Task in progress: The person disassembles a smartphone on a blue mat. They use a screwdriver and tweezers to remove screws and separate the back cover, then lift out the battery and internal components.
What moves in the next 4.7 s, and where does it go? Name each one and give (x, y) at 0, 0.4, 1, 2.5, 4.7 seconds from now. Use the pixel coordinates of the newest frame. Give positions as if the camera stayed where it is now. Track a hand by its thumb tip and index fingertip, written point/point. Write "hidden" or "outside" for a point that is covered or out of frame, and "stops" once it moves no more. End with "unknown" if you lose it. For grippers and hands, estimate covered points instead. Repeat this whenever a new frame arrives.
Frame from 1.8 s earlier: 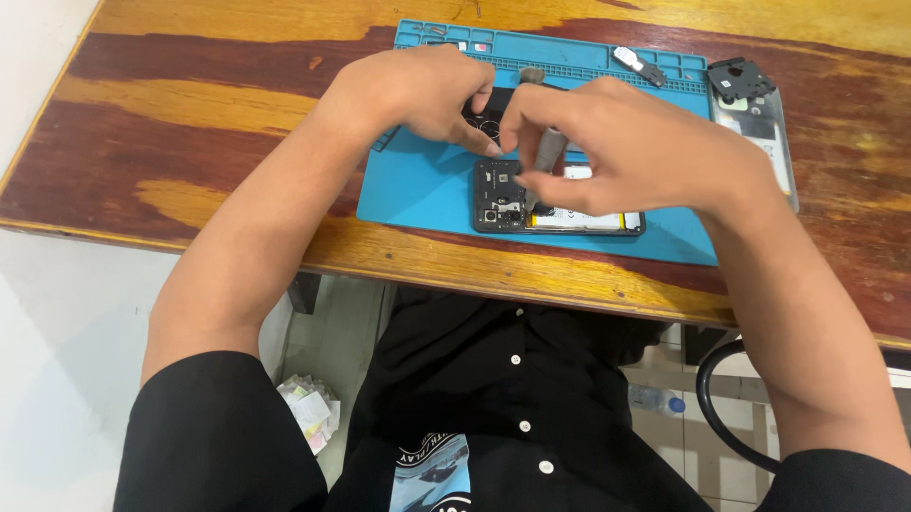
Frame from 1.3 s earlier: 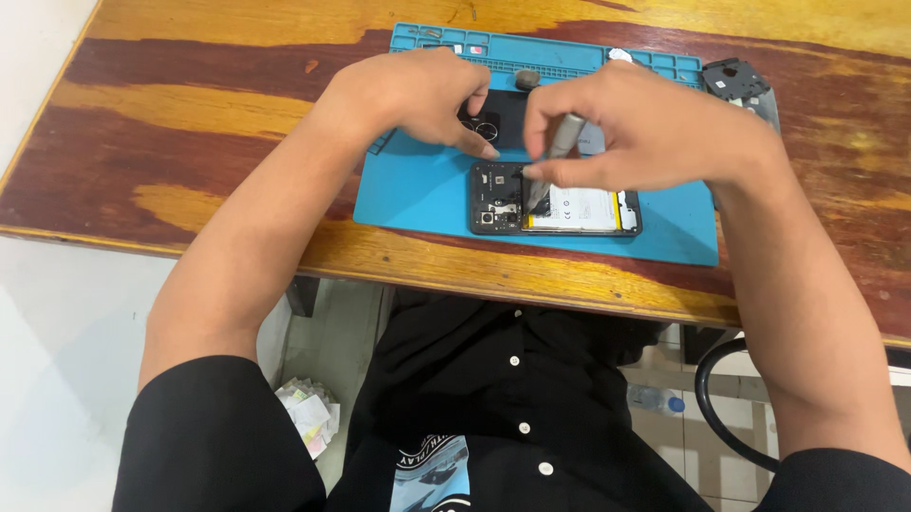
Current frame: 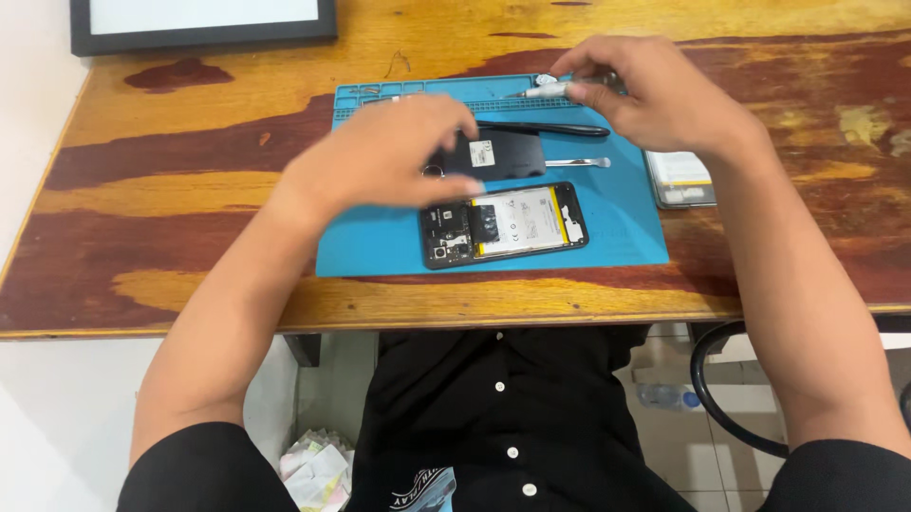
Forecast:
silver precision screwdriver: (552, 90) (524, 125) (669, 40) (564, 125) (564, 116)
dark phone back cover: (487, 155) (467, 148) (628, 13) (684, 111) (684, 111)
flat metal pry tool: (569, 164) (569, 164) (569, 164) (519, 129) hidden
black cleaning brush: (541, 128) (541, 128) (541, 128) (512, 113) (625, 180)
left hand: (470, 195)/(464, 137) (412, 174)/(417, 140) (436, 128)/(435, 82) (408, 116)/(422, 100) unknown
right hand: (571, 93)/(563, 71) (512, 186)/(510, 129) (665, 56)/(689, 42) (572, 141)/(565, 124) (561, 140)/(578, 118)

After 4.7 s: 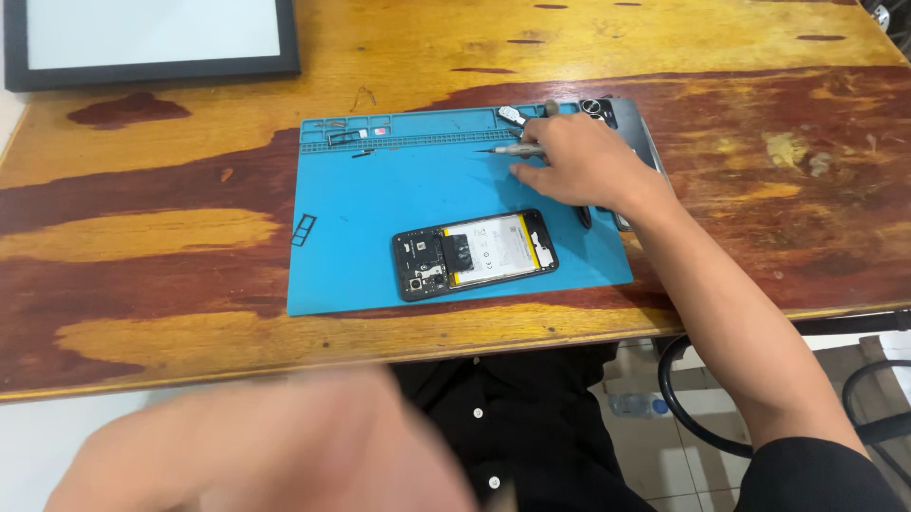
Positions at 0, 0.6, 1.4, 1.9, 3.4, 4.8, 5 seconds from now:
opened smartphone with exposed battery: (475, 255) (499, 243) (457, 176) (451, 178) (453, 149) (445, 154) (449, 160)
silver precision screwdriver: (521, 149) (509, 152) (553, 167) stops
black cleaning brush: (581, 208) (585, 147) stops
right hand: (520, 172)/(534, 152) (520, 163)/(533, 154) (529, 136)/(517, 127) (480, 219)/(471, 136) (470, 188)/(485, 86) (467, 199)/(449, 107) (492, 177)/(448, 128)

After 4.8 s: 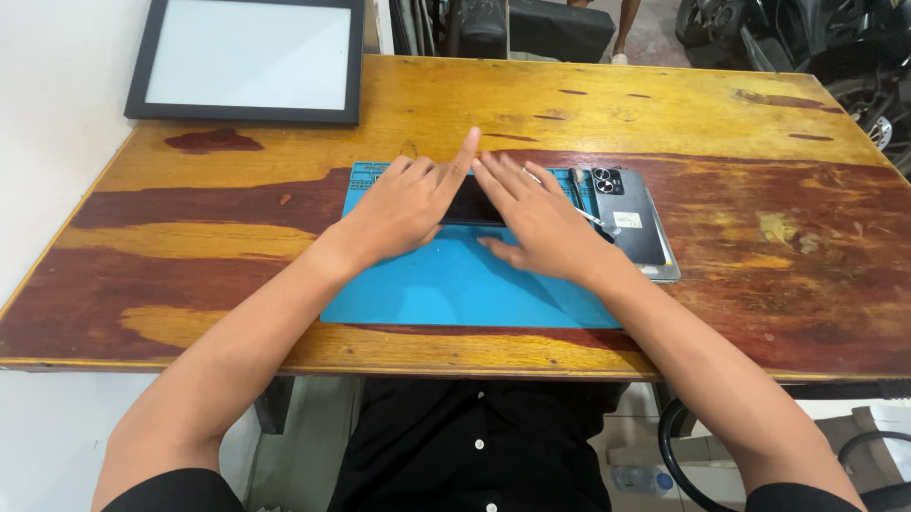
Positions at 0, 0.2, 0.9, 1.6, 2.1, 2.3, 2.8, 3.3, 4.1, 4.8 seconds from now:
opened smartphone with exposed battery: (470, 203) (473, 209) (473, 189) (517, 150) (527, 144) (527, 141) (524, 141) (483, 160) (455, 175) (412, 116)
left hand: (435, 208)/(473, 133) (456, 232)/(479, 136) (457, 254)/(451, 147) (470, 220)/(444, 94) (485, 230)/(508, 160) (487, 227)/(509, 184) (487, 236)/(506, 209) (475, 174)/(482, 168) (459, 176)/(460, 175) (406, 128)/(401, 114)
right hand: (486, 242)/(478, 163) (510, 226)/(475, 181) (527, 213)/(493, 166) (535, 171)/(512, 161) (631, 122)/(514, 140) (650, 122)/(517, 132) (654, 122)/(513, 131) (519, 156)/(499, 153) (478, 255)/(473, 244) (492, 240)/(496, 226)

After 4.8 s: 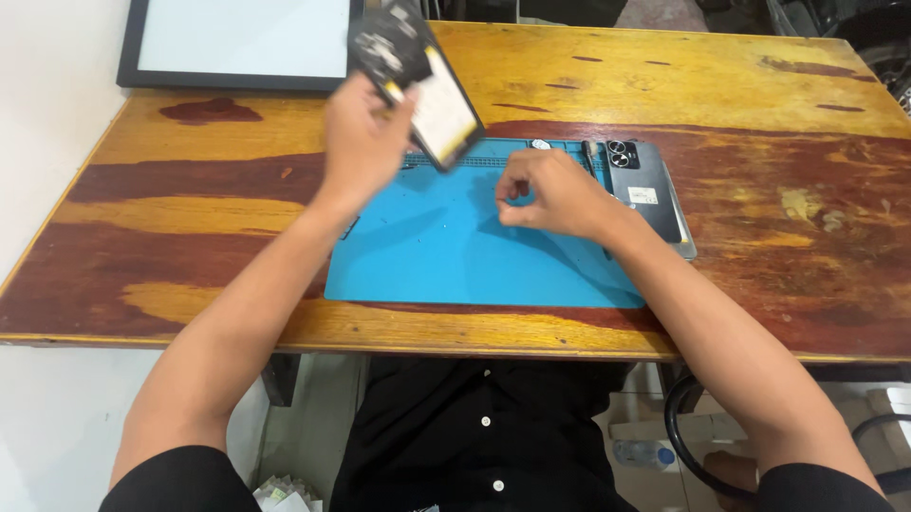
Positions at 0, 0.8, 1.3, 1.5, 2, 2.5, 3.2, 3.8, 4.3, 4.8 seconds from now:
opened smartphone with exposed battery: (419, 82) (257, 65) (300, 76) (332, 87) (354, 124) (359, 133) stops
small black and silver speaker module: (542, 146) (542, 146) (546, 137) (534, 150) (480, 187) (403, 168) (403, 226) (444, 216) (501, 207) (534, 211)
left hand: (413, 96)/(407, 81) (201, 18)/(269, 51) (274, 19)/(311, 68) (365, 66)/(330, 75) (387, 125)/(334, 107) (392, 128)/(342, 111) (394, 133)/(342, 120) stops
right hand: (501, 216)/(505, 201) (582, 147)/(577, 137) (559, 145)/(567, 140) (543, 158)/(549, 153) (500, 198)/(497, 183) (433, 172)/(426, 159) (436, 232)/(420, 217) (478, 224)/(460, 207) (527, 218)/(512, 197) (558, 217)/(545, 200)

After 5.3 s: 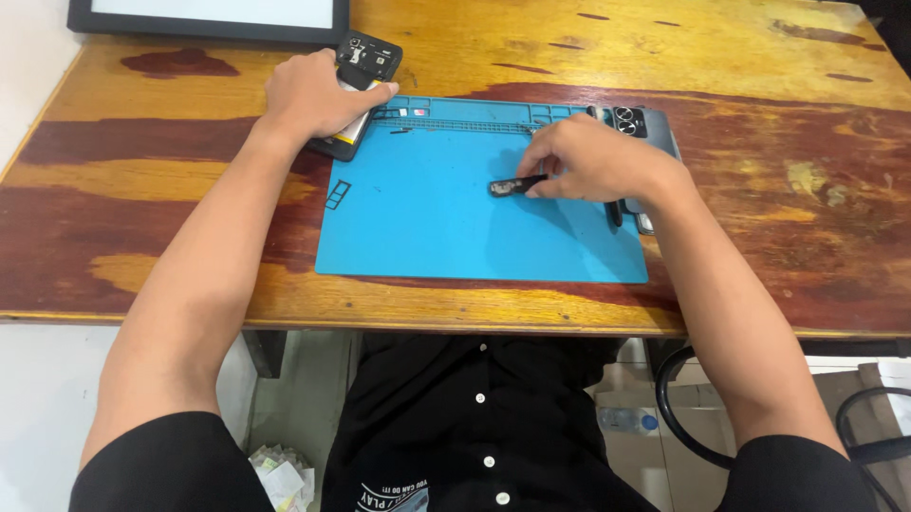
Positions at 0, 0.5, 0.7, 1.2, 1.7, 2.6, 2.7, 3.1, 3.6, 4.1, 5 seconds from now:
opened smartphone with exposed battery: (353, 95) (354, 97) (352, 96) (353, 96) (352, 96) (355, 100) (357, 97) (357, 99) (356, 95) (354, 98) (471, 126)
small black and silver speaker module: (515, 185) (467, 136) (458, 129) (460, 137) (453, 142) (533, 105) (500, 126) (466, 137) (480, 136) stops
left hand: (390, 95)/(337, 80) (390, 96)/(341, 84) (390, 95)/(341, 82) (389, 97)/(342, 84) (388, 96)/(343, 84) (392, 99)/(336, 87) (395, 97)/(335, 84) (393, 99)/(338, 85) (393, 94)/(342, 77) (391, 88)/(349, 54) (477, 92)/(470, 87)
right hand: (534, 198)/(522, 177) (487, 136)/(482, 128) (474, 119)/(474, 116) (474, 131)/(470, 125) (465, 150)/(464, 130) (541, 112)/(551, 108) (513, 131)/(525, 125) (478, 151)/(480, 141) (493, 285)/(484, 270) (559, 457)/(531, 444) (471, 178)/(485, 121)

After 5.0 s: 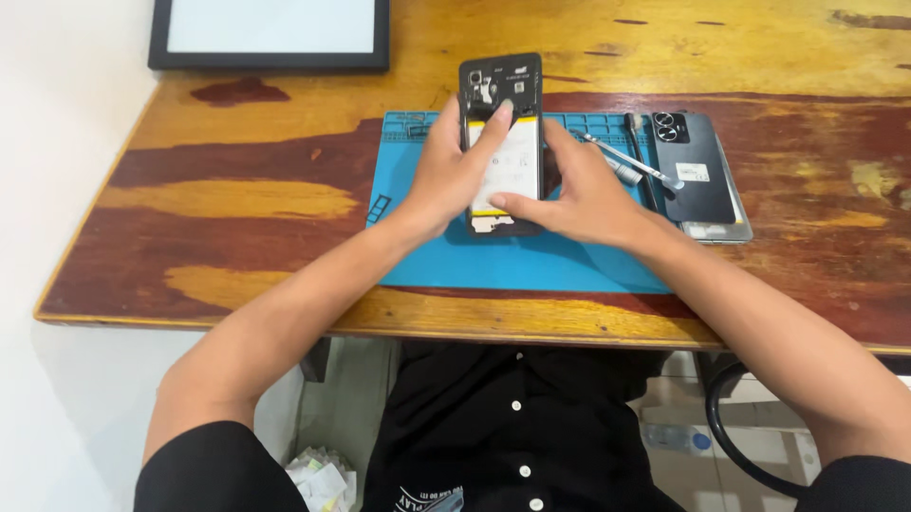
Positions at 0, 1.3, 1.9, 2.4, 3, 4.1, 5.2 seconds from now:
opened smartphone with exposed battery: (503, 145) (467, 159) (472, 165) (485, 168) (486, 168) (485, 153) (489, 137)
flat metal pry tool: (633, 162) (594, 109) (581, 160) (541, 132) (534, 145) (533, 140) (535, 151)
left hand: (507, 112)/(502, 106) (421, 71)/(492, 111) (432, 84)/(481, 122) (455, 97)/(485, 124) (457, 101)/(481, 125) (482, 105)/(487, 115) (518, 139)/(467, 96)
right hand: (503, 197)/(516, 139) (592, 99)/(608, 54) (582, 164)/(584, 151) (546, 152)/(531, 141) (536, 166)/(523, 174) (495, 254)/(540, 188) (495, 239)/(498, 143)

